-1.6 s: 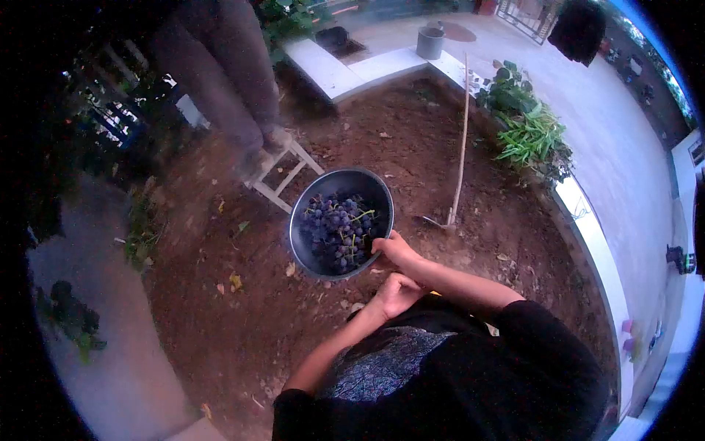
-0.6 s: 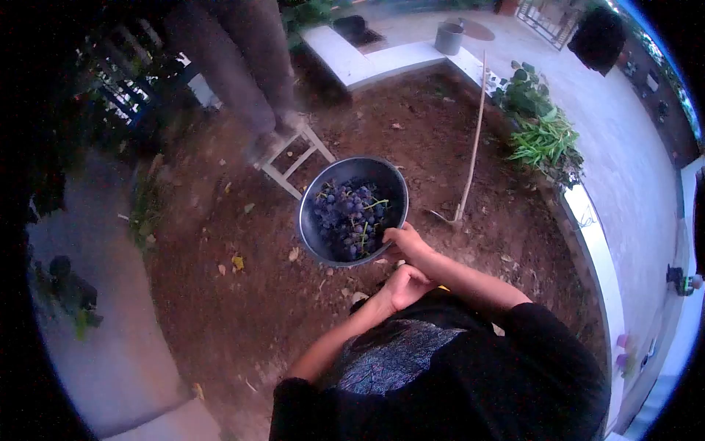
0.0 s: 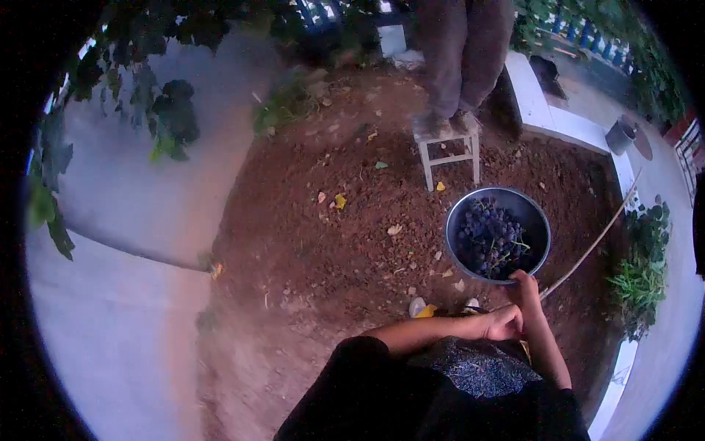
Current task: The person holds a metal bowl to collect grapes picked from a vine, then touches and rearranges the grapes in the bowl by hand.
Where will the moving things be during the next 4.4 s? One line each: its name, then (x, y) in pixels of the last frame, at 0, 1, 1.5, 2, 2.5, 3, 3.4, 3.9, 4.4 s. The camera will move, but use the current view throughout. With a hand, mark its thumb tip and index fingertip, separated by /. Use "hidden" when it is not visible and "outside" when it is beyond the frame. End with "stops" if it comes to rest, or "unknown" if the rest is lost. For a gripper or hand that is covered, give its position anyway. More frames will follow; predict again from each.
metal bowl: (498, 235) (517, 215) (526, 216) (519, 223) (516, 224) (529, 211) (529, 208) (554, 145) (529, 96)
bunch of purple grapes: (477, 217) (493, 174) (503, 177) (514, 181) (500, 191) (508, 189) (489, 215) (517, 142) hidden
left hand: (521, 326)/(528, 323) (538, 236)/(552, 219) (508, 242)/(523, 223) (504, 204)/(509, 199) (497, 162)/(502, 155) (490, 174)/(497, 164) (476, 178)/(476, 154) (523, 178)/(530, 169) (518, 95)/(527, 106)
right hand: (516, 273)/(512, 276) (540, 281)/(535, 268) (545, 284)/(541, 271) (542, 288)/(540, 277) (542, 289)/(539, 278) (550, 277)/(548, 267) (550, 270)/(547, 264) (588, 193)/(566, 187) (592, 328)/(588, 330)

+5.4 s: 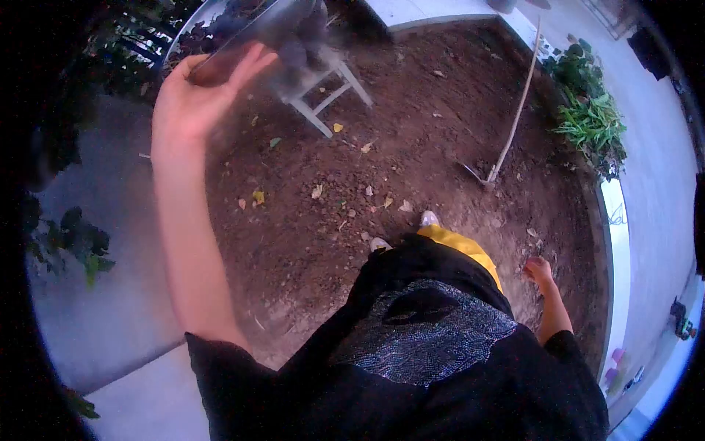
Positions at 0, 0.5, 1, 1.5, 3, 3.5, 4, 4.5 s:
metal bowl: (242, 39) (237, 49) (245, 38) (320, 59) (282, 74) (292, 64) (294, 64) (298, 60)
bunch of purple grapes: hidden hidden (210, 61) (309, 84) (275, 104) (278, 91) (287, 92) (289, 92)
left hand: (210, 55)/(249, 45) (207, 70)/(245, 55) (226, 83)/(257, 69) (336, 127)/(297, 102) (306, 133)/(269, 121) (313, 127)/(280, 110) (321, 120)/(287, 106) (327, 125)/(283, 115)
right hand: (527, 263)/(527, 259) (520, 251)/(520, 246) (509, 207)/(509, 200) (427, 69)/(395, 73) (566, 177)/(567, 124) (505, 193)/(515, 173) (509, 199)/(519, 178) (530, 216)/(541, 198)

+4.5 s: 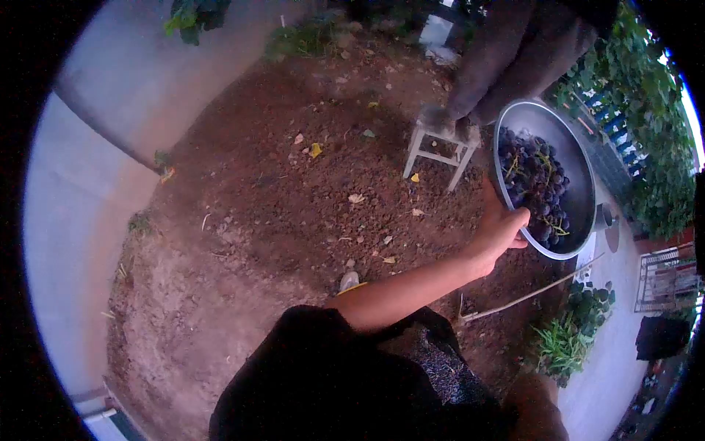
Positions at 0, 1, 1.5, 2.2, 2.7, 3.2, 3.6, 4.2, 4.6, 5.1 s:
metal bowl: (544, 179) (543, 180) (543, 181) (542, 181) (542, 183) (539, 189) (519, 189) (517, 190) (513, 194) (506, 197)
bunch of purple grapes: (522, 180) (522, 182) (522, 181) (520, 180) (520, 181) (511, 187) (489, 183) (486, 182) (484, 185) (478, 187)
left hand: (525, 219)/(495, 176) (528, 218)/(494, 177) (529, 215)/(506, 185) (527, 217)/(488, 184) (526, 219)/(502, 186) (515, 220)/(512, 207) (490, 217)/(492, 209) (483, 220)/(487, 210) (479, 218)/(481, 210) (473, 217)/(477, 212)
right hand: (523, 349)/(531, 346) (528, 364)/(536, 362) (526, 371)/(533, 370) (522, 378)/(528, 379) (522, 373)/(528, 372) (598, 341)/(609, 328) (544, 251)/(531, 241) (519, 243)/(514, 231) (512, 246)/(510, 238) (500, 250)/(498, 240)

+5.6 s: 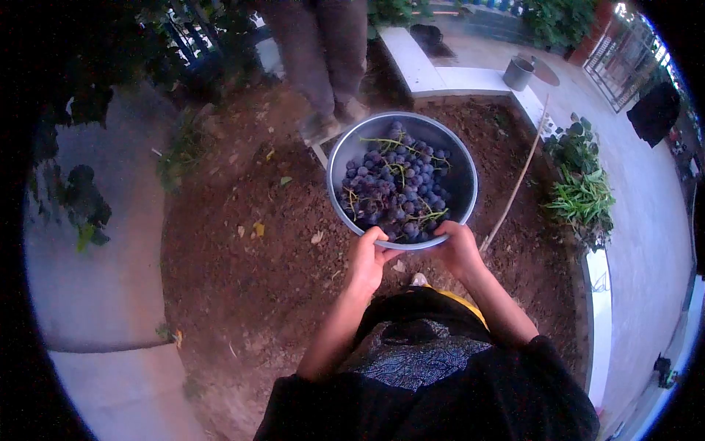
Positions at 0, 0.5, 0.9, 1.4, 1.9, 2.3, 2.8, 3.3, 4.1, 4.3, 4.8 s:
metal bowl: (402, 181) (403, 182) (403, 182) (404, 183) (405, 184) (406, 184) (407, 184) (404, 149) (309, 237) (311, 238) (309, 256)
left hand: (383, 234)/(387, 225) (383, 234)/(387, 229) (384, 234)/(389, 224) (386, 234)/(390, 229) (386, 234)/(390, 226) (387, 237)/(388, 223) (387, 232)/(391, 231) (436, 254)/(448, 239) (453, 291)/(454, 278) (448, 291)/(448, 279) (442, 290)/(442, 278)
right hand: (438, 229)/(434, 220) (439, 230)/(435, 219) (440, 230)/(435, 220) (441, 229)/(435, 221) (441, 229)/(436, 220) (442, 230)/(437, 219) (444, 229)/(437, 224) (448, 200)/(432, 198) (364, 276)/(363, 269) (367, 274)/(366, 270) (369, 280)/(355, 281)

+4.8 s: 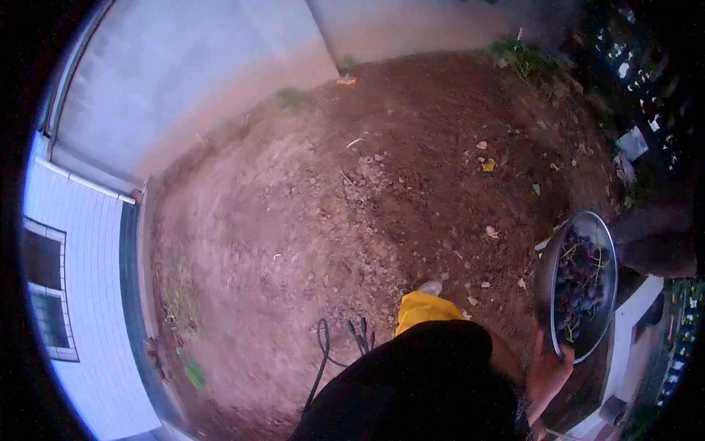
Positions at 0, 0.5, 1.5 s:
metal bowl: (580, 287) (579, 283) (609, 329)
left hand: (509, 388)/(514, 385) (511, 393)/(517, 391) outside
right hand: (564, 343)/(557, 328) (564, 342)/(561, 326) (581, 349)/(579, 349)

